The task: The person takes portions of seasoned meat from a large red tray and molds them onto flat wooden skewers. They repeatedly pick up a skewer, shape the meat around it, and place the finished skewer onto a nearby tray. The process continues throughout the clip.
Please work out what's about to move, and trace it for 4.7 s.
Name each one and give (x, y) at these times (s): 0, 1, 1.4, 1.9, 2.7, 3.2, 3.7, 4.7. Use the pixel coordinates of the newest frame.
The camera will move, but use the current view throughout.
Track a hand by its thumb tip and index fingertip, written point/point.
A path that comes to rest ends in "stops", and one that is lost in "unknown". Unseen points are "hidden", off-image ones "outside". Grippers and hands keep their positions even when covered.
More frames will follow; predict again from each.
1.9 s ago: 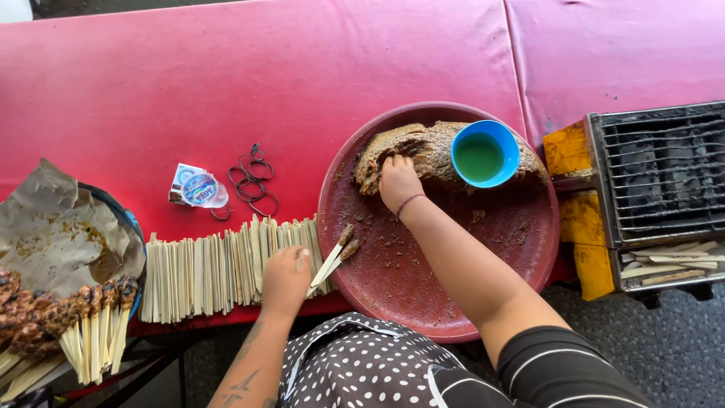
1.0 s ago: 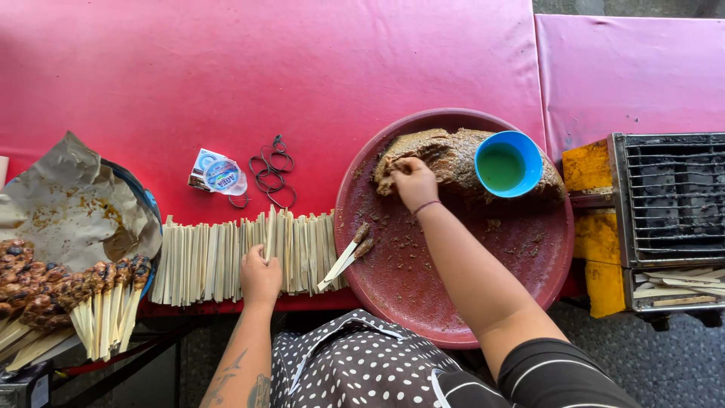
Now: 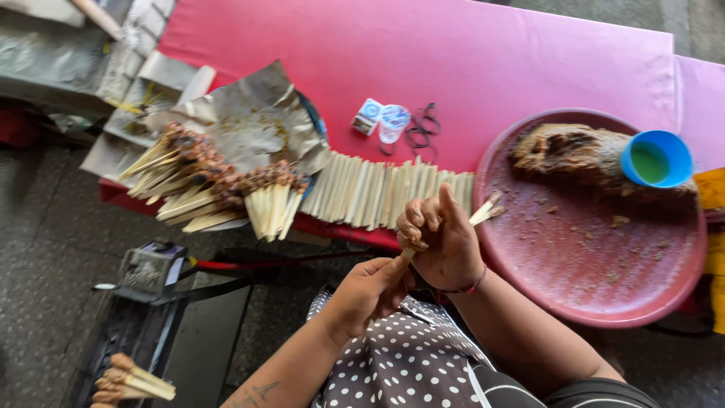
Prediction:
flat wooden skewer: (406, 256) (334, 343) (450, 290) (487, 203) (473, 203) stops
flat wooden skewer: hidden hidden hidden hidden hidden (376, 190) (382, 186) (338, 312)
left hand: (405, 255)/(409, 283) (334, 334)/(315, 360) (433, 314)/(422, 323) (476, 219)/(471, 216) (392, 210)/(370, 201) (392, 214)/(374, 197) (393, 199)/(377, 196) (330, 309)/(344, 336)
right hand: (445, 188)/(435, 230) (394, 279)/(367, 322) (501, 239)/(468, 260) (534, 201)/(537, 196) (531, 159)/(523, 163) (583, 148)/(584, 164) (566, 176)/(561, 172) (378, 240)/(360, 284)

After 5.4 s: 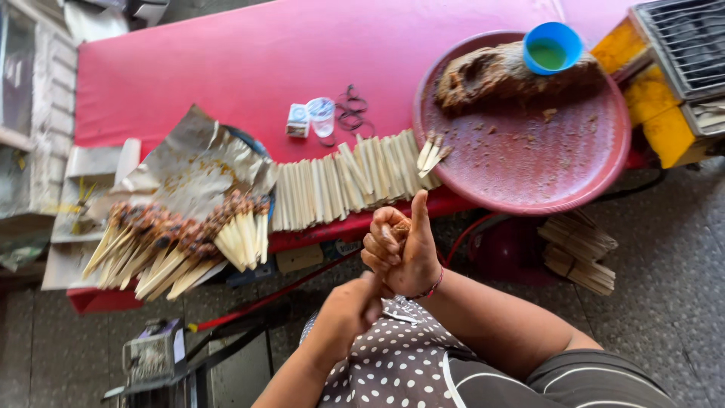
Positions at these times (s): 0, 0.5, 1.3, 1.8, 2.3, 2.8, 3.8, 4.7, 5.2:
bunch of raw meat skewers: (433, 156) (433, 156) (419, 158) (438, 151) (284, 311) (199, 406) outside hidden hidden
flat wooden skewer: (381, 270) (447, 168) hidden hidden hidden hidden hidden hidden hidden
left hand: (379, 276)/(381, 308) (438, 185)/(451, 193) (416, 161)/(413, 175) (433, 179)/(433, 189) (249, 344)/(276, 326) (228, 405)/(238, 386) (281, 360)/(293, 354) (336, 211)/(312, 200) (334, 202)/(328, 202)
right hand: (422, 194)/(378, 223) (499, 131)/(457, 150) (531, 143)/(526, 144) (478, 102)/(440, 111) (289, 243)/(242, 267) (199, 318)/(198, 342) (442, 246)/(434, 247) (519, 72)/(518, 69) (447, 100)/(441, 100)

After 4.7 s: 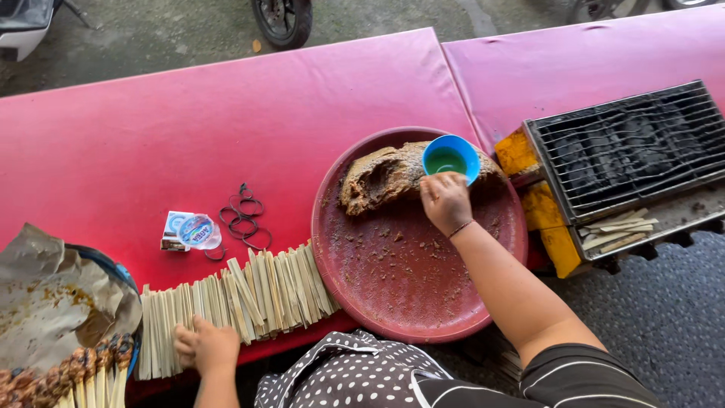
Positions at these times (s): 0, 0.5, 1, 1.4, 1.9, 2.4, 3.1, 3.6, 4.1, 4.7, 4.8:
flat wooden skewer: hidden (218, 307) (227, 323) (323, 278) (377, 276) (382, 280) (359, 267) (320, 290) (328, 280) stops
flat wooden skewer: hidden hidden hidden hidden hidden hidden hidden hidden (246, 287) (294, 322) (334, 294)
left hand: (224, 332)/(198, 317) (222, 323)/(217, 318) (238, 351)/(242, 331) (330, 303)/(334, 286) (378, 294)/(386, 307) (383, 297)/(393, 314) (357, 292)/(357, 300) (295, 287)/(292, 296) (267, 306)/(252, 308) (299, 342)/(282, 313) (321, 351)/(330, 308)
right hand: (421, 185)/(421, 180) (358, 190)/(353, 186) (375, 180)/(387, 191) (364, 215)/(378, 231) (384, 210)/(384, 241) (407, 203)/(394, 245) (371, 216)/(343, 246) (361, 191)/(363, 187) (385, 197)/(389, 199) (356, 225)/(357, 233) (337, 233)/(340, 259)

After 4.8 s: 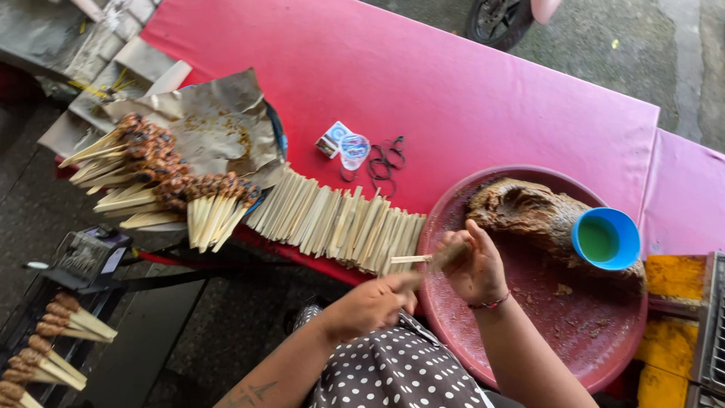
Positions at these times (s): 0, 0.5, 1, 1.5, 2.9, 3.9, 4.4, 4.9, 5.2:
flat wooden skewer: (431, 267) (287, 319) (161, 394) outside (428, 258) stops
flat wooden skewer: hidden hidden hidden hidden hidden (344, 217) (373, 222) (360, 310) (254, 375)
left hand: (407, 300)/(429, 275) (300, 332)/(304, 337) (194, 382)/(203, 397) outside (408, 254)/(404, 250) (329, 236)/(328, 230) (373, 243)/(370, 233) (359, 324)/(364, 340) (276, 365)/(281, 401)
right hand: (471, 222)/(461, 244) (325, 238)/(320, 274) (209, 314)/(179, 338) (252, 351)/(198, 357) (490, 210)/(499, 212) (529, 227)/(511, 230) (511, 229)/(515, 237) (396, 232)/(389, 270) (297, 283)/(289, 327)

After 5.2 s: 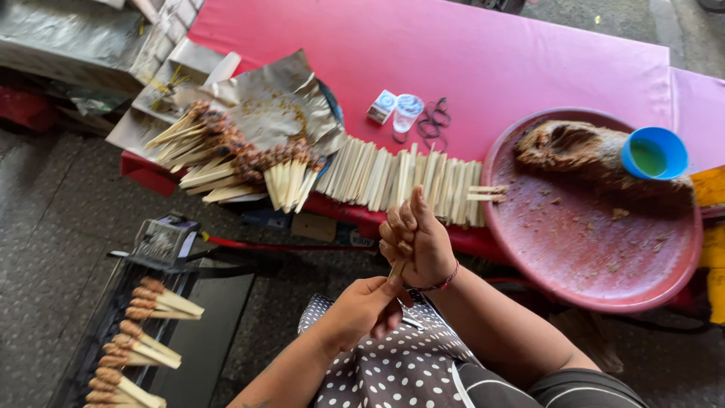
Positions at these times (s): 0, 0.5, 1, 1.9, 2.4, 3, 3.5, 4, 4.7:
flat wooden skewer: (398, 267) (366, 309) (477, 245) (488, 182) stops
flat wooden skewer: hidden hidden hidden hidden (397, 175) (399, 170) (494, 188) (419, 259) (451, 279)
left hand: (399, 275)/(408, 307) (378, 311)/(381, 340) (458, 272)/(447, 290) (474, 194)/(465, 191) (398, 189)/(382, 181) (397, 188)/(389, 172) (495, 200)/(502, 207) (415, 265)/(410, 285) (431, 282)/(439, 310)
right hand: (419, 187)/(414, 229) (410, 229)/(367, 248) (499, 201)/(473, 217) (525, 163)/(531, 163) (577, 139)/(575, 144) (577, 161)/(565, 167) (500, 153)/(489, 146) (460, 196)/(422, 217) (518, 236)/(464, 228)

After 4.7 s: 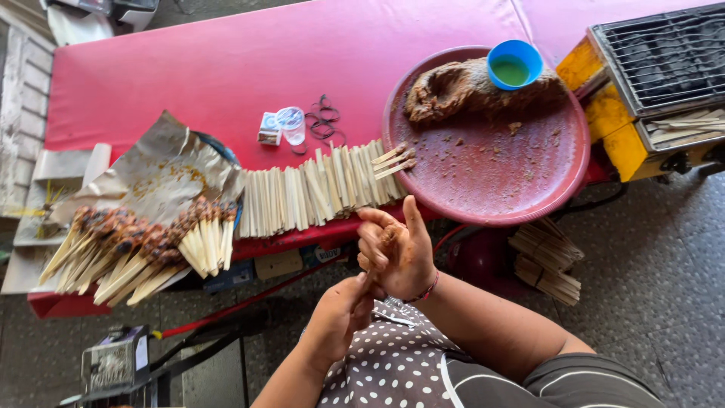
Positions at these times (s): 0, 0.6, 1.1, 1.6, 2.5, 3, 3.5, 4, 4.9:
flat wooden skewer: (377, 263) (405, 155) hidden hidden hidden hidden hidden hidden hidden
bunch of raw meat skewers: hidden hidden (394, 165) (413, 146) (203, 358) outside outside outside outside
left hand: (364, 274)/(383, 296) (404, 167)/(401, 178) (388, 172)/(379, 188) (409, 166)/(411, 175) (217, 400)/(234, 405) outside outside outside outside
right hand: (410, 198)/(359, 215) (498, 137)/(472, 150) (517, 145)/(501, 153) (468, 129)/(449, 141) (186, 272)/(134, 339) (170, 273)/(174, 309) (259, 266)/(257, 285) (304, 267)/(303, 285) (302, 282)/(299, 297)

